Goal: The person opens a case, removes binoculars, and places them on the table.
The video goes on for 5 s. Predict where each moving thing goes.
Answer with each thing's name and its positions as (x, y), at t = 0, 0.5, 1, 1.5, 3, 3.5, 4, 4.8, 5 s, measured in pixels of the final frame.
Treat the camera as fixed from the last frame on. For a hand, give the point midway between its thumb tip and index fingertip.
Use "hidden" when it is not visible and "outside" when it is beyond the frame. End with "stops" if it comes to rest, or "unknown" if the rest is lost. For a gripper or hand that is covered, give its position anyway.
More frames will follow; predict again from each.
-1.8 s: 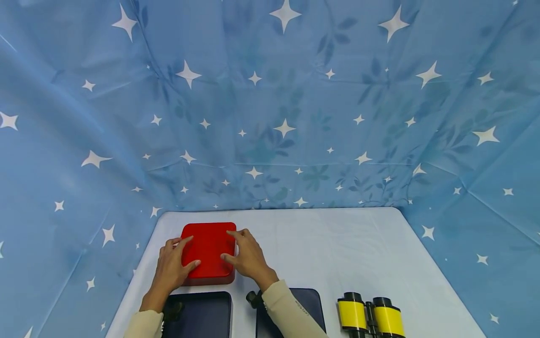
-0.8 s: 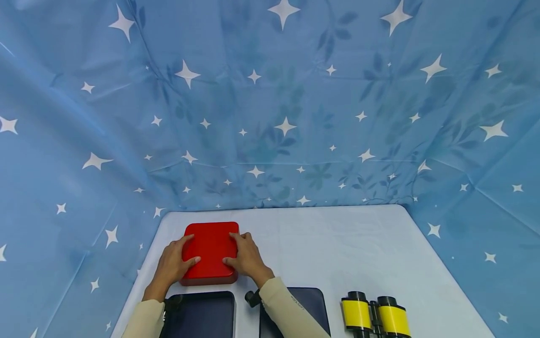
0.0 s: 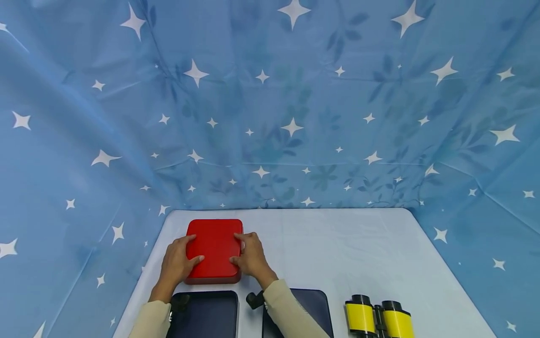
red square case lid: (213, 248) (214, 249) (214, 247) (223, 245) (259, 244) (268, 245) (275, 246) (285, 251) (286, 252)
left hand: (200, 248) (202, 248) (202, 246) (210, 244) (247, 244) (256, 244) (263, 244) (274, 250) (275, 251)
right hand: (236, 247) (238, 246) (239, 246) (249, 244) (284, 243) (293, 244) (300, 243) (309, 250) (311, 252)

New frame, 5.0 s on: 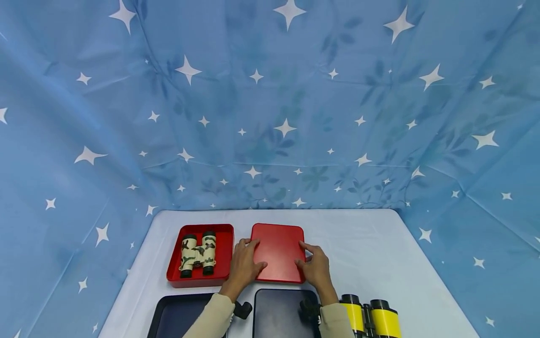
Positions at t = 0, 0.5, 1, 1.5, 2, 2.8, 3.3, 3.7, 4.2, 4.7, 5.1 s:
left hand: (267, 252) (268, 254) (268, 255) (268, 255) (265, 249) (240, 237) (224, 241) (212, 242) (200, 244) stops
right hand: (302, 252) (302, 253) (302, 254) (301, 255) (293, 249) (261, 241) (244, 240) (230, 239) (220, 241) (213, 243) (210, 245)

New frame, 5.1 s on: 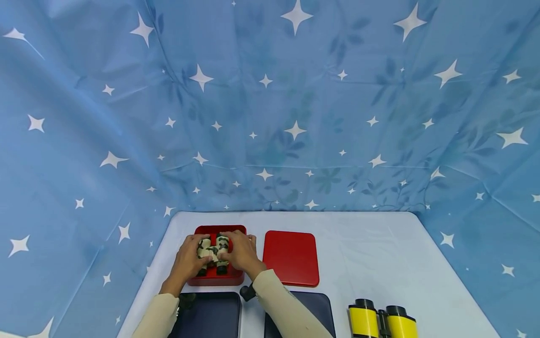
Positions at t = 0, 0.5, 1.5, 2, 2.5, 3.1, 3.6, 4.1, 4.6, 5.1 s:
camouflage binoculars: (213, 253) (216, 253) (217, 254) (218, 250) (221, 245) (233, 242) (249, 240) (265, 240) (278, 242) (291, 244)
left hand: (213, 247) (216, 250) (218, 255) (217, 253) (220, 247) (232, 244) (249, 242) (264, 241) (278, 242) (292, 245)
right hand: (223, 245) (224, 250) (225, 253) (225, 250) (229, 245) (242, 242) (257, 240) (273, 241) (287, 244) (301, 247)

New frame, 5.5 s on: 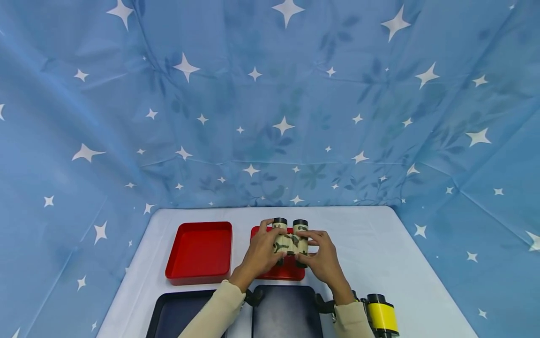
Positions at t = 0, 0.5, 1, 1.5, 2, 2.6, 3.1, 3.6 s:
camouflage binoculars: (290, 243) (302, 247) (316, 247) (328, 248) (332, 250) (335, 254) stops
left hand: (291, 243) (302, 246) (316, 247) (328, 247) (333, 250) (336, 254) (337, 254) (333, 249)
right hand: (300, 245) (312, 249) (327, 250) (339, 250) (343, 254) (346, 258) stops

